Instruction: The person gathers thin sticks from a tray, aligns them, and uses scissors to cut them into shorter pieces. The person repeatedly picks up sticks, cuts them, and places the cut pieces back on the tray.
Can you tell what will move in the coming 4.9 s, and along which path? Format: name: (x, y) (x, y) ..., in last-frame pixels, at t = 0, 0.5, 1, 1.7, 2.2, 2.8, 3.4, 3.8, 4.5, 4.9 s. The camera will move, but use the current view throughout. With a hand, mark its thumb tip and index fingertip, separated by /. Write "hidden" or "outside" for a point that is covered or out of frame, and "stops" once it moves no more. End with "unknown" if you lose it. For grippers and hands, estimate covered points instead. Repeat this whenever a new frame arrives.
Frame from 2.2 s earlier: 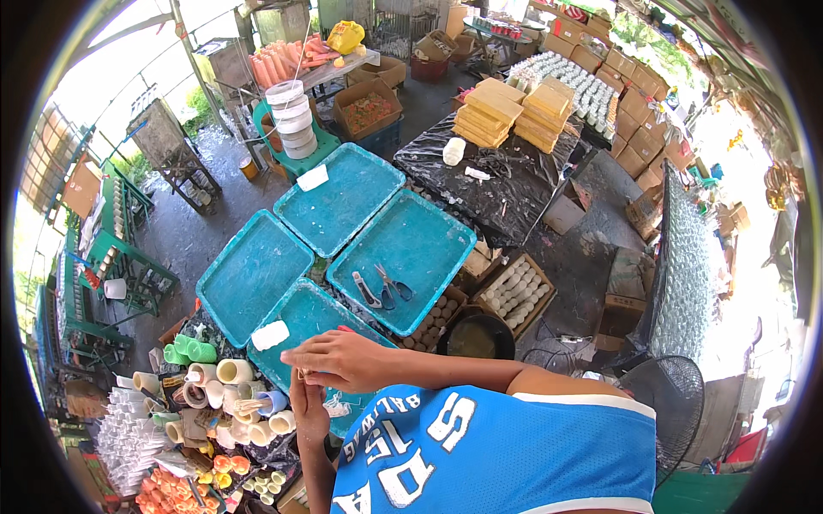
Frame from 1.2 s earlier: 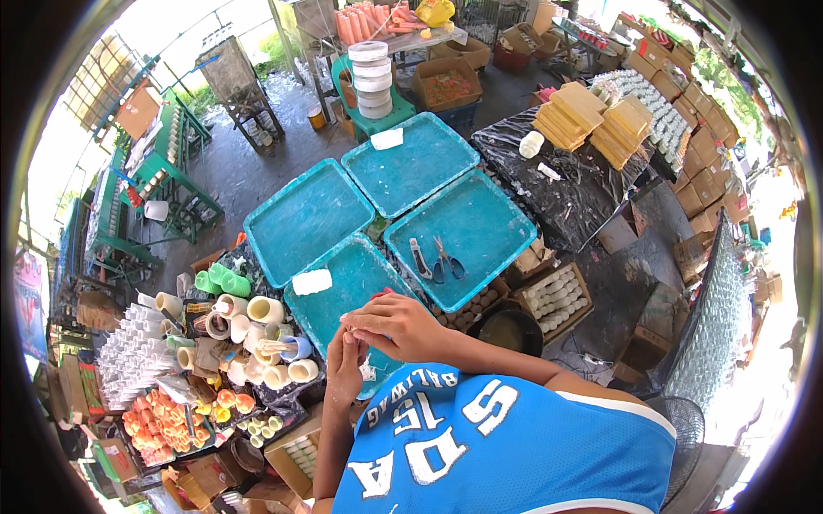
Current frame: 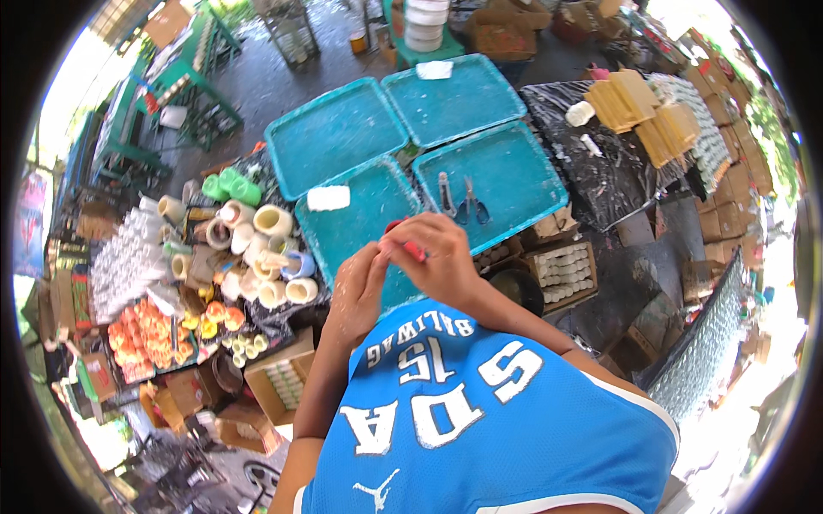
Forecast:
bundle of thin cream sticks: (383, 247) (384, 242) (379, 244) (371, 245) (376, 247) (376, 239) (373, 238) (357, 276) (322, 268) (341, 263)
left hand: (381, 252)/(391, 252) (380, 249)/(388, 256) (377, 248)/(385, 253) (369, 245)/(383, 257) (379, 264)/(390, 257) (380, 246)/(388, 259) (376, 242)/(389, 248) (325, 222)/(343, 239) (230, 248)/(237, 266) (294, 230)/(307, 230)
right hand: (386, 248)/(391, 243) (390, 248)/(390, 231) (386, 254)/(384, 234) (383, 257)/(376, 237) (382, 254)/(383, 240) (380, 247)/(386, 239) (383, 241)/(375, 230) (375, 240)/(373, 191) (385, 276)/(401, 277) (351, 275)/(346, 250)

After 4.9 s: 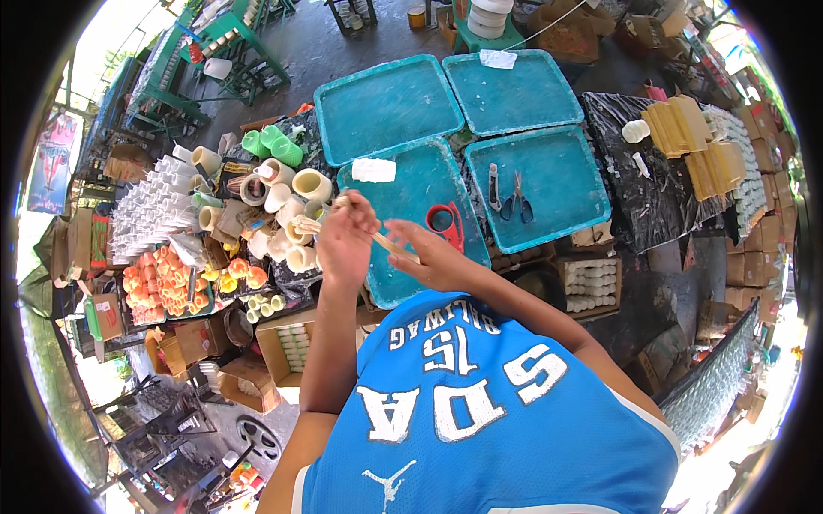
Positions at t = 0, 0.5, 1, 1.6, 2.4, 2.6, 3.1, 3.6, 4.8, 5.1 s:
bundle of thin cream sticks: (383, 242) (421, 229) (417, 230) (418, 247) (358, 244) (356, 294) (335, 241) (346, 275) (360, 271) (379, 254)
left hand: (339, 201)/(353, 203) (419, 232)/(433, 231) (421, 226)/(430, 227) (424, 248)/(429, 255) (358, 247)/(369, 250) (339, 235)/(349, 237) (241, 205)/(253, 212) (201, 263)/(204, 267) (265, 221)/(278, 229) (279, 220)/(288, 223)
right hand: (391, 255)/(389, 229) (428, 229)/(418, 213) (427, 235)/(422, 222) (432, 252)/(427, 244) (478, 214)/(482, 215) (460, 230)/(462, 227) (359, 255)/(371, 261) (431, 274)/(440, 277) (509, 210)/(527, 200) (511, 206)/(523, 202)

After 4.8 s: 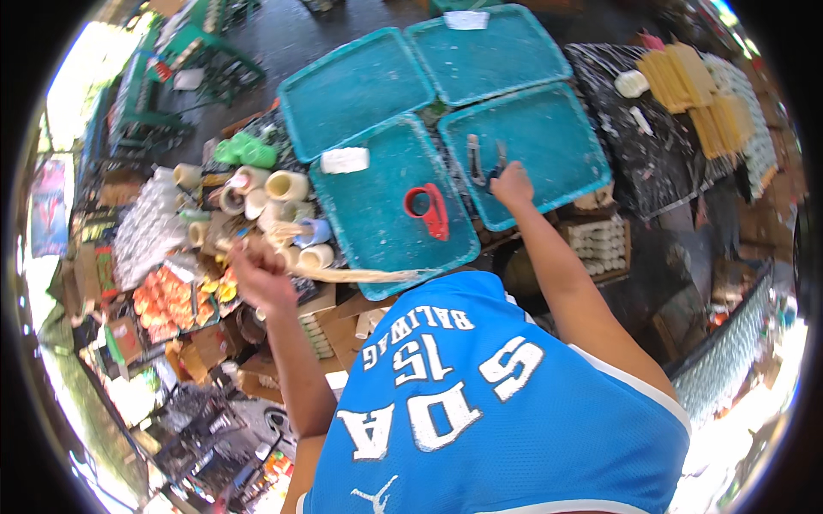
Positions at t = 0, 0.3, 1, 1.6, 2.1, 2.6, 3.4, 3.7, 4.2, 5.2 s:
bundle of thin cream sticks: (332, 275) (349, 256) (300, 334) (313, 367) (322, 370) (290, 266) (371, 292) (359, 287) (332, 243) (378, 249)
blue-handled scissors: (499, 164) (508, 172) (512, 179) (284, 196) (262, 206) (284, 208) (340, 211) (358, 199) (319, 243) (353, 258)
left hand: (231, 243)/(245, 248) (245, 238)/(254, 240) (233, 289)/(244, 293) (259, 342)/(270, 341) (273, 341)/(286, 341) (289, 266)/(302, 264) (351, 230)/(372, 233) (323, 218)/(333, 226) (255, 207)/(262, 209) (372, 259)/(374, 261)
right hand: (497, 181)/(517, 168) (500, 177)/(514, 170) (513, 189)/(521, 179) (296, 208)/(295, 182) (280, 213)/(275, 191) (298, 222)/(300, 185) (346, 219)/(358, 182) (354, 204)/(369, 169) (330, 249)/(334, 215) (378, 261)/(368, 235)

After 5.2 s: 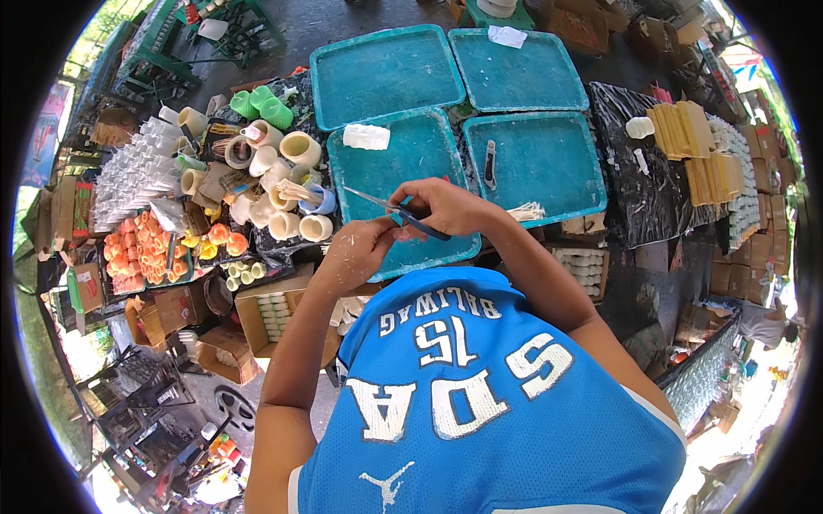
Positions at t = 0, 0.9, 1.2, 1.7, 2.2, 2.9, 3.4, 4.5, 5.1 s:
bundle of thin cream sticks: (401, 222) (436, 156) (438, 159) (444, 164) (446, 167) (427, 169) (419, 192) stops
blue-handled scissors: (401, 215) (439, 205) (434, 209) (438, 210) (438, 205) (454, 215) (430, 254) (421, 256) (422, 258)
left hand: (393, 231)/(392, 234) (397, 213)/(400, 222) (402, 216)/(403, 227) (395, 214)/(401, 219) (398, 213)/(401, 222) (386, 204)/(389, 214) (380, 220)/(388, 231) (387, 226)/(393, 234) (390, 230)/(395, 238)
right hand: (402, 233)/(394, 206) (410, 208)/(428, 186) (407, 204)/(427, 186) (410, 207)/(421, 180) (407, 201)/(423, 178) (443, 200)/(445, 206) (421, 253)/(422, 261) (412, 258)/(411, 264) (412, 264)/(413, 266)

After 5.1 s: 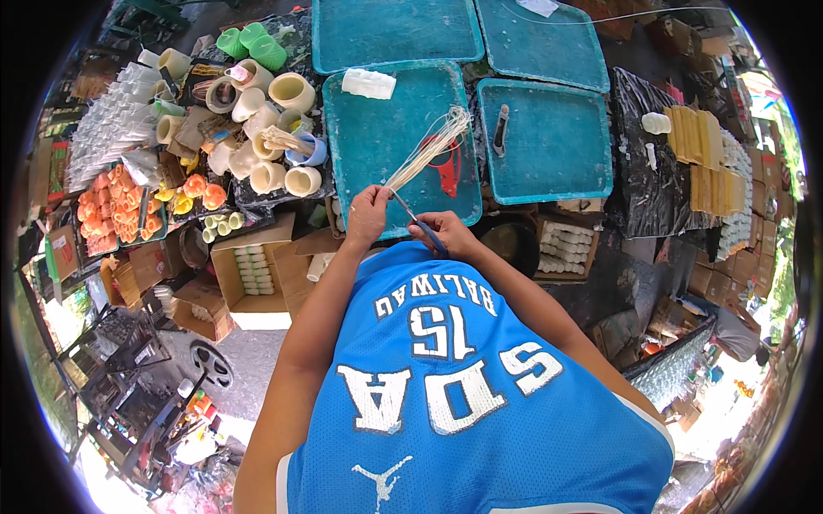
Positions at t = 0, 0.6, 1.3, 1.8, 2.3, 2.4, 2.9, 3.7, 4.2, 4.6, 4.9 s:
left hand: (385, 188)/(389, 196) (388, 189)/(393, 199) (393, 191)/(398, 200) (398, 193)/(403, 202) stops

